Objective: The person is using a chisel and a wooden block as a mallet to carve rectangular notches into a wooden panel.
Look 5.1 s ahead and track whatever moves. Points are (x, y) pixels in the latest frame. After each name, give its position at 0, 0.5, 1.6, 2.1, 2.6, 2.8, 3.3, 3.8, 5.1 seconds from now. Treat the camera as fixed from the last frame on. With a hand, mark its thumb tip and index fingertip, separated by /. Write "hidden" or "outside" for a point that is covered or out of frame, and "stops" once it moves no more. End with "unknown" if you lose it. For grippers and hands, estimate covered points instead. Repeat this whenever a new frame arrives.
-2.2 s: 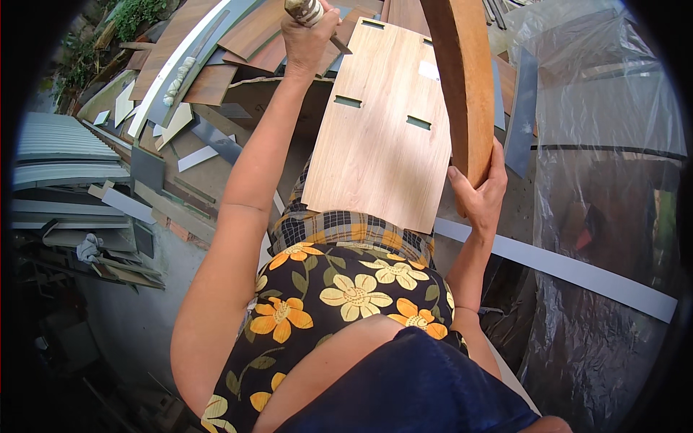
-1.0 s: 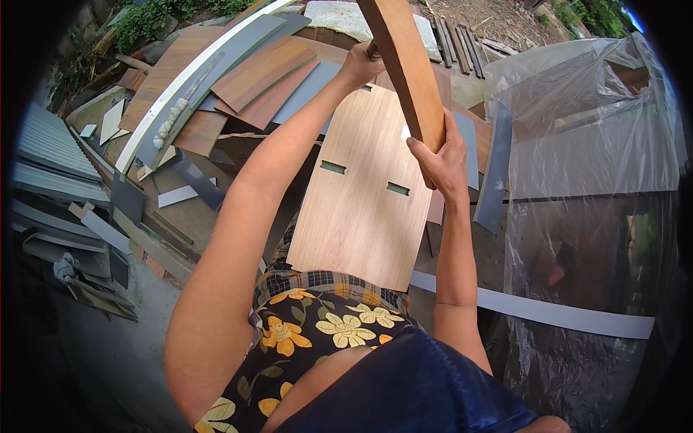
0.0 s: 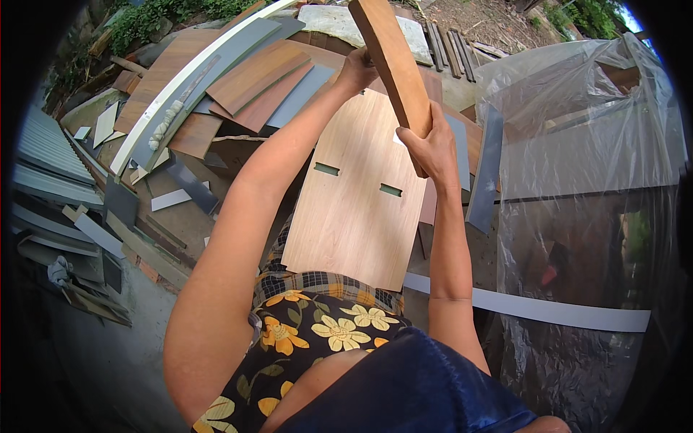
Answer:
wood-handled chisel: (368, 58) (357, 84) (419, 160) (418, 169) (411, 166) (408, 161) (409, 157) (409, 153) (420, 160)
long wooden block: (397, 70) (459, 133) (454, 178) (451, 179) (447, 183) (448, 186) (450, 188) (451, 188) (474, 207)
left hand: (386, 66)/(384, 60) (369, 77)/(367, 70) (434, 177)/(437, 160) (431, 181)/(436, 168) (427, 178)/(425, 168) (426, 178)/(423, 168) (428, 170)/(424, 162) (426, 168)/(424, 160) (427, 174)/(427, 155)
right hand: (403, 132)/(423, 105) (442, 201)/(462, 171) (440, 254)/(464, 218) (436, 258)/(461, 220) (436, 261)/(459, 223) (435, 261)/(460, 222) (436, 261)/(460, 223) (435, 263)/(459, 226) (448, 264)/(477, 227)

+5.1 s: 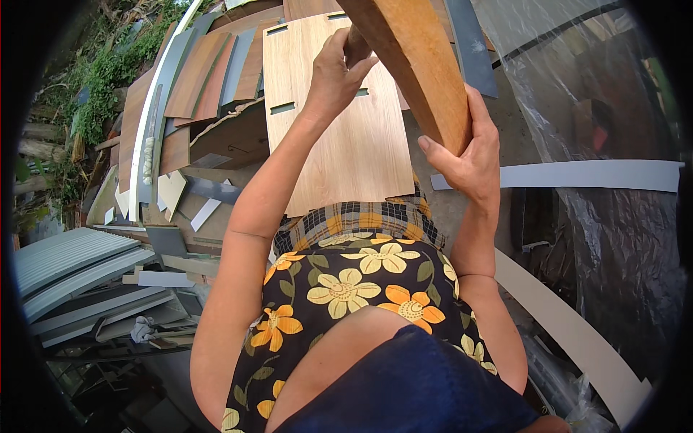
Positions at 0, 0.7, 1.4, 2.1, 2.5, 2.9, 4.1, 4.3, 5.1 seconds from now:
wood-handled chisel: (356, 49) (345, 53) (344, 72) (348, 70) (350, 64) (351, 63) (340, 57) stops
long wooden block: (421, 60) (426, 66) (388, 69) (398, 68) (405, 69) (407, 71) (399, 71) stops
left hand: (373, 58)/(361, 40) (355, 67)/(359, 52) (377, 72)/(371, 68) (374, 70)/(370, 67) (376, 66)/(373, 64) (376, 64)/(372, 64) (368, 58)/(363, 55) stops
right hand: (426, 140)/(444, 81) (428, 146)/(447, 88) (419, 155)/(429, 99) (417, 151)/(431, 92) (423, 159)/(437, 100) (424, 157)/(437, 95) (422, 158)/(433, 100) (421, 158)/(433, 96) (422, 160)/(432, 103)

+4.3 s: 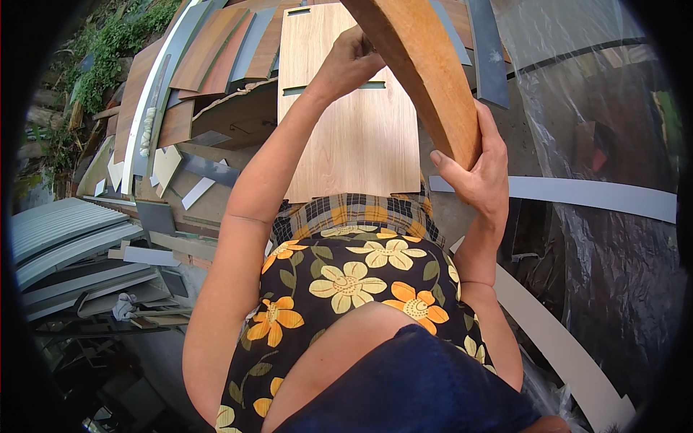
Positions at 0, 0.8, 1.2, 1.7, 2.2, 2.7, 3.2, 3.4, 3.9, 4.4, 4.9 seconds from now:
wood-handled chisel: (367, 45) (361, 46) (367, 44) (366, 47) (366, 49) (372, 49) (376, 54) (368, 44) (369, 39) (371, 42) (333, 43)
long wooden block: (428, 67) (425, 69) (434, 71) (423, 70) (427, 70) (430, 68) (427, 69) (424, 65) (459, 65) (436, 67) (473, 56)
left hand: (394, 51)/(389, 48) (393, 51)/(387, 45) (391, 52)/(389, 47) (399, 55)/(396, 51) (381, 61)/(384, 52) (396, 56)/(392, 49) (400, 55)/(397, 50) (396, 45)/(391, 37) (381, 40)/(383, 33) (389, 47)/(387, 40) (333, 42)/(334, 22)
right hand: (439, 157)/(457, 98) (438, 159)/(453, 105) (442, 159)/(461, 99) (436, 157)/(452, 98) (435, 154)/(451, 98) (435, 151)/(454, 94) (438, 150)/(457, 95) (430, 146)/(450, 94) (445, 143)/(473, 95) (440, 149)/(463, 95) (454, 115)/(480, 85)

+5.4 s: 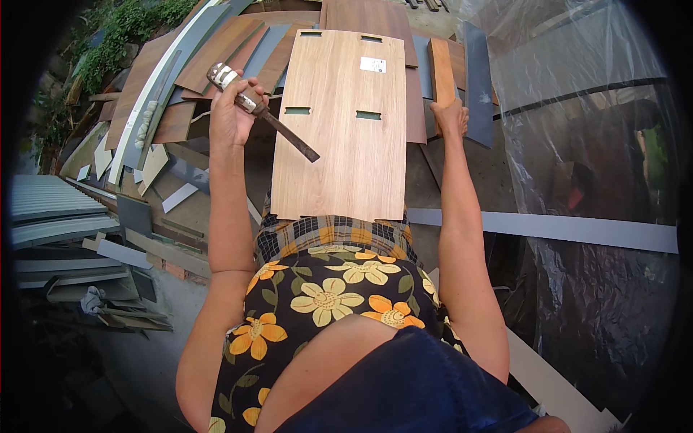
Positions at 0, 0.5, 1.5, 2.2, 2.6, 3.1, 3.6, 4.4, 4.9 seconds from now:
wood-handled chisel: (263, 113) (259, 175) (543, 163) (285, 101) (294, 105) (319, 86) (277, 105) (196, 108) (202, 85)
light wooden panel with slots: (340, 123) (342, 123) (417, 164) (376, 82) (354, 79) (359, 68) (356, 68) (361, 67) (362, 68)
left hand: (243, 81)/(239, 73) (284, 160)/(276, 162) (539, 174)/(546, 154) (308, 110)/(301, 105) (306, 111)/(299, 110) (323, 101)/(312, 97) (277, 120)/(269, 114) (207, 101)/(207, 109) (214, 86)/(185, 80)
right hand: (432, 106)/(455, 102) (393, 167)/(397, 168) (431, 110)/(419, 93) (419, 122)/(415, 131) (404, 104)/(411, 114) (411, 101)/(433, 93) (378, 113)/(392, 95) (375, 122)/(385, 105) (377, 123)/(388, 107)

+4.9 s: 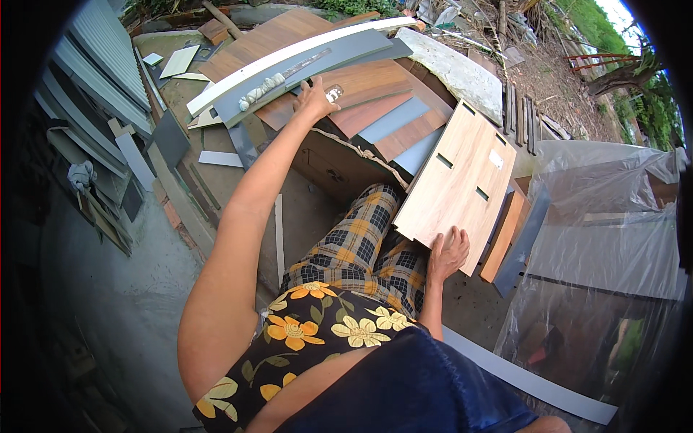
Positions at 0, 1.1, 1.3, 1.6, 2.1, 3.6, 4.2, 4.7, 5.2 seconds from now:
wood-handled chisel: (328, 97) (338, 139) (341, 155) (345, 196) (394, 203) (428, 159) (412, 145) (436, 127) (459, 129)
long wooden block: (504, 236) (504, 236) (504, 236) (504, 236) (504, 236) (502, 266) (463, 256) stops
dark brown wooden board: (362, 83) (377, 121) (377, 136) (398, 166) (442, 219) (433, 213) stops
left hand: (338, 108)/(316, 79) (348, 161)/(337, 120) (352, 180)/(339, 138) (358, 217)/(357, 166) (384, 225)/(419, 188) (445, 177)/(441, 161) (420, 123)/(423, 93) (448, 108)/(441, 93) (479, 118)/(473, 104)
right hand: (442, 236)/(456, 228) (396, 184)/(396, 176) (370, 143)/(363, 145) (385, 182)/(382, 176) (426, 244)/(415, 239) (468, 290)/(475, 280) (435, 285)/(441, 276) stops

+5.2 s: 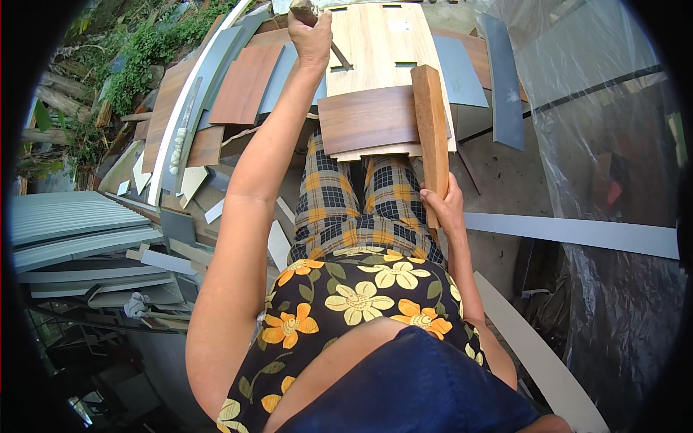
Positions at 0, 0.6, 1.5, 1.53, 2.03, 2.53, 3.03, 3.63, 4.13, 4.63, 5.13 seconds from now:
wood-handled chisel: (322, 35) (324, 35) (328, 39) (328, 39) (342, 42) (344, 45) (354, 40) (345, 38) (345, 38) (346, 39) (339, 37)
long wooden block: (432, 139) (431, 140) (432, 139) (432, 139) (430, 138) (411, 77) (394, 88) (398, 86) (380, 77) (382, 79) (370, 70)
left hand: (327, 11)/(312, 6) (327, 12)/(312, 7) (339, 29)/(336, 26) (339, 29)/(336, 27) (354, 42)/(348, 39) (360, 52)/(350, 48) (364, 51)/(356, 46) (358, 45)/(345, 43) (364, 48)/(347, 42) (361, 47)/(346, 44) (357, 45)/(344, 40)
right hand: (424, 192)/(433, 177) (422, 194)/(434, 174) (421, 194)/(434, 175) (421, 194)/(434, 175) (423, 193)/(438, 170) (414, 165)/(438, 126) (408, 163)/(428, 125) (411, 163)/(431, 125) (397, 151)/(417, 116) (400, 153)/(420, 116) (390, 144)/(411, 108)

